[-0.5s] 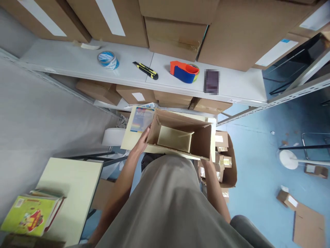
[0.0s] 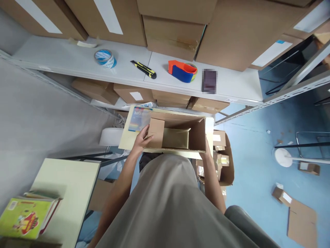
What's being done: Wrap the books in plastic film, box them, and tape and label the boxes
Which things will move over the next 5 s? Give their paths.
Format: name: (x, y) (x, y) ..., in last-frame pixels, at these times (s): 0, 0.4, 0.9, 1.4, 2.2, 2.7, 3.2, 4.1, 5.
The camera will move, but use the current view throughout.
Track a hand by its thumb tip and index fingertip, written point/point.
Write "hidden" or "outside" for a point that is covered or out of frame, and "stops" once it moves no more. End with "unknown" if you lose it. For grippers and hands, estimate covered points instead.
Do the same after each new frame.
brown cardboard box: (175, 132) (177, 135) (175, 136) (176, 135) (175, 134) (174, 136) (165, 144) stops
left hand: (155, 136)/(150, 124) (161, 151)/(156, 127) (147, 156)/(149, 130) unknown

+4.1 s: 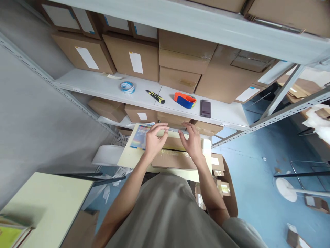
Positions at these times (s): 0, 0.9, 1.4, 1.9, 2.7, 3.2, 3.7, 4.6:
brown cardboard box: (174, 154) (174, 154) (174, 154) (174, 154) (174, 154) (174, 154) (156, 143) (165, 142)
orange and blue tape dispenser: (185, 101) (185, 101) (175, 137) (167, 152) (160, 155) (177, 152) (169, 145) (170, 147)
left hand: (166, 130)/(169, 130) (168, 127)/(173, 124) (167, 149)/(166, 147) (162, 154)/(158, 140) (150, 148)/(152, 149) (150, 147)/(151, 152) (149, 147)/(150, 152) (166, 161)/(163, 137)
right hand: (181, 131)/(180, 124) (186, 106)/(186, 103) (172, 145)/(171, 141) (168, 164)/(171, 156) (163, 163)/(168, 155) (172, 153)/(184, 156) (165, 146)/(178, 147) (165, 149)/(178, 150)

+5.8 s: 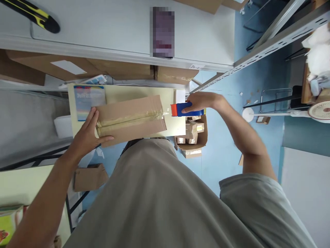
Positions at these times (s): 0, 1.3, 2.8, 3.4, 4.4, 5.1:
brown cardboard box: (131, 121) (124, 130) (127, 122) (137, 113) (137, 113) (138, 104)
orange and blue tape dispenser: (187, 110) (109, 21) stops
left hand: (114, 137)/(96, 110) (130, 84)/(92, 32) (94, 130)/(100, 124) (108, 135)/(113, 129) (87, 116)/(103, 121) (80, 113)/(84, 114)
right hand: (182, 114)/(193, 111) (115, 49)/(114, 32) (158, 120)/(157, 116) (162, 127)/(161, 126) (162, 116)/(161, 120) (164, 113)/(167, 115)

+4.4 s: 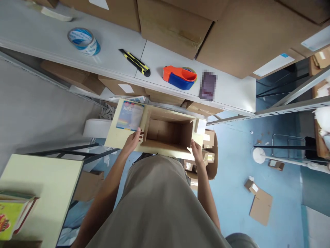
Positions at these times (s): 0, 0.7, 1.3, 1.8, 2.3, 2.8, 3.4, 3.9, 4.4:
brown cardboard box: (168, 132) (166, 124) (171, 127) stops
book in clear plastic pouch: (130, 116) (130, 116) (130, 115) (129, 115) (101, 114) (153, 120) (173, 124) (168, 128) (167, 130)
left hand: (139, 128)/(143, 133) (136, 124)/(135, 125) (140, 122)/(134, 116) (135, 121)/(135, 116) (97, 125)/(96, 120) (152, 135)/(145, 123) (172, 122)/(178, 119) (165, 127)/(168, 126) (163, 128)/(164, 125)
right hand: (194, 139)/(188, 143) (196, 138)/(196, 140) (195, 142)/(196, 144) (191, 142)/(191, 144) (158, 131)/(160, 123) (176, 128)/(174, 118) (188, 126)/(179, 116) (177, 130)/(173, 127) (176, 131)/(175, 130)

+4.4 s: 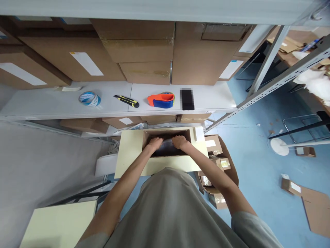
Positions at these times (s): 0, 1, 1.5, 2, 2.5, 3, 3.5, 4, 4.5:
orange and blue tape dispenser: (161, 101) (161, 101) (161, 101) (161, 101) (161, 101) (161, 101) (161, 100) (157, 134) (150, 146)
left hand: (162, 145)/(163, 142) (151, 128)/(147, 121) (148, 152)/(141, 144) (161, 169)/(158, 150) (156, 147)/(158, 140) (156, 141)/(159, 138) (154, 119)/(161, 114) (153, 148)/(152, 146) (137, 150)/(136, 141)
right hand: (173, 144)/(173, 143) (193, 110)/(194, 101) (187, 145)/(186, 140) (178, 166)/(176, 152) (186, 144)/(184, 134) (182, 135)/(180, 128) (164, 104)/(163, 98) (153, 142)/(157, 139) (148, 155)/(155, 149)

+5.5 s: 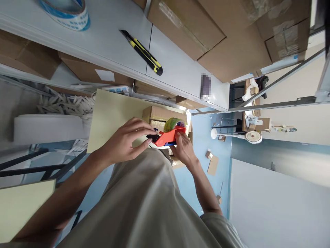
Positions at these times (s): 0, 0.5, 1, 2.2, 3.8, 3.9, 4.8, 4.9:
brown cardboard box: (162, 117) (162, 117) (162, 117) (162, 121) (165, 123) (164, 123) (171, 124) (177, 125)
orange and blue tape dispenser: (168, 134) (163, 136) (184, 134) (184, 124) (206, 128) (201, 128) (195, 132) (197, 128)
left hand: (150, 141)/(159, 134) (151, 133)/(152, 132) (138, 122)/(137, 126) (146, 118)/(142, 116) (156, 127)/(147, 112) (157, 127)/(147, 114) (163, 127)/(154, 113) (170, 125)/(162, 110)
right hand: (170, 141)/(169, 136) (165, 146)/(167, 135) (180, 137)/(189, 138) (181, 127)/(192, 130) (206, 131)/(207, 130) (199, 130)/(201, 129) (196, 134)/(196, 136) (198, 132)/(199, 132)

